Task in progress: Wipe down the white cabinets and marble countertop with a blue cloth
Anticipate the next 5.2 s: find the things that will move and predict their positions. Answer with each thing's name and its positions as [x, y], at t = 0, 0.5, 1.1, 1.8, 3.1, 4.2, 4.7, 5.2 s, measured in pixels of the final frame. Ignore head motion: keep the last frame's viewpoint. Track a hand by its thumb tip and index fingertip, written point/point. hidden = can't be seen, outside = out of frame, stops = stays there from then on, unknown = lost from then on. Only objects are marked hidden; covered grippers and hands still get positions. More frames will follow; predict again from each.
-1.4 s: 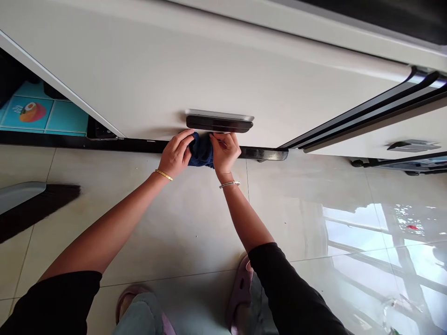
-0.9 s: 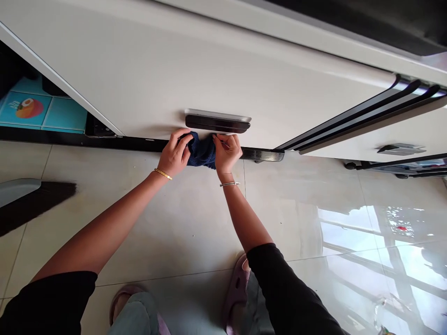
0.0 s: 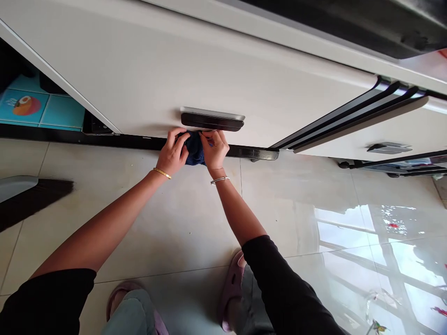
dark blue cloth: [195, 148] [212, 155] [205, 152] [212, 154] [212, 145] [253, 146] [187, 143] [198, 149]
left hand: [184, 148]/[191, 137] [192, 151]/[197, 140] [190, 153]/[192, 140] [186, 146]/[185, 146] [200, 154]/[200, 139] [225, 157]/[230, 141] [178, 153]/[177, 136] [188, 152]/[188, 137]
right hand: [207, 136]/[206, 141] [239, 137]/[237, 142] [233, 136]/[231, 140] [250, 141]/[248, 146] [202, 144]/[208, 138] [255, 139]/[269, 128] [185, 152]/[179, 142] [217, 137]/[215, 139]

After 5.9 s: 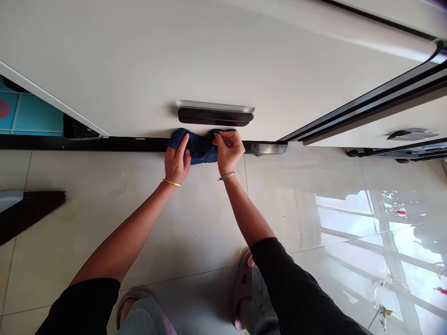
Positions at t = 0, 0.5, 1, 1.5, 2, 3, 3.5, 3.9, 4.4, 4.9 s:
dark blue cloth: [199, 147] [194, 143] [195, 145] [208, 146] [253, 146] [274, 132] [290, 122] [236, 138] [143, 142] [143, 140]
left hand: [189, 151]/[187, 132] [188, 151]/[187, 133] [190, 152]/[187, 133] [206, 155]/[206, 138] [237, 146]/[245, 140] [271, 141]/[273, 125] [265, 131]/[274, 121] [211, 141]/[217, 136] [129, 152]/[130, 139] [145, 157]/[140, 137]
right hand: [214, 128]/[215, 134] [213, 128]/[214, 134] [212, 128]/[212, 135] [227, 141]/[224, 144] [245, 141]/[261, 133] [282, 140]/[297, 124] unknown

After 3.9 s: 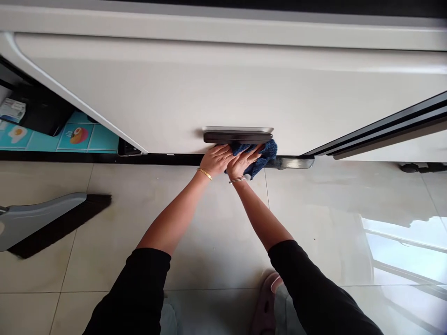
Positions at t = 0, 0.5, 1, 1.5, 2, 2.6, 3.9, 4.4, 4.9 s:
dark blue cloth: [256, 154] [173, 158] [174, 157] [172, 153] [179, 176] [191, 184] hidden hidden hidden
left hand: [232, 157]/[238, 152] [162, 166]/[163, 155] [174, 171]/[171, 154] [165, 160]/[166, 154] [178, 192]/[179, 184] [187, 202]/[192, 196] unknown
right hand: [240, 150]/[251, 140] [162, 168]/[163, 158] [177, 173]/[170, 158] [168, 164]/[160, 157] [177, 183]/[169, 183] [196, 197]/[185, 190] unknown

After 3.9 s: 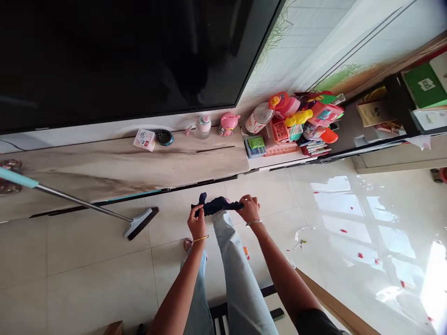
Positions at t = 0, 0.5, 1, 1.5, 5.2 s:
dark blue cloth: [217, 205] [234, 165] [226, 163] [230, 156] hidden
thin dark stick: [215, 149] [215, 149] [219, 150] [196, 169] hidden
left hand: [202, 208]/[203, 206] [218, 164]/[217, 162] [207, 152]/[206, 148] [192, 180]/[191, 181] outside
right hand: [239, 207]/[238, 207] [249, 165]/[248, 162] [225, 167]/[234, 157] [231, 151]/[238, 143] unknown

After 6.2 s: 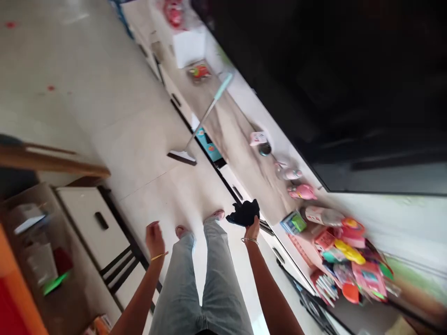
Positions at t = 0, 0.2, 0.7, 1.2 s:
dark blue cloth: [243, 213] [263, 211] [280, 208] [273, 215]
right hand: [257, 214]/[248, 208] [272, 214]/[265, 209] [280, 216]/[278, 215] [272, 226]/[277, 224]

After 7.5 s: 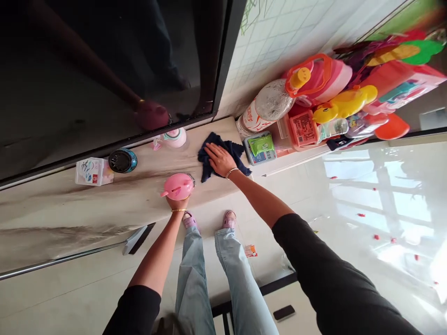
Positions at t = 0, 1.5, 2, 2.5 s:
dark blue cloth: [221, 156] [218, 166] [232, 175] [220, 145]
right hand: [209, 156]/[204, 145] [209, 170]/[205, 159] [226, 168]/[234, 156] [210, 139]/[213, 125]

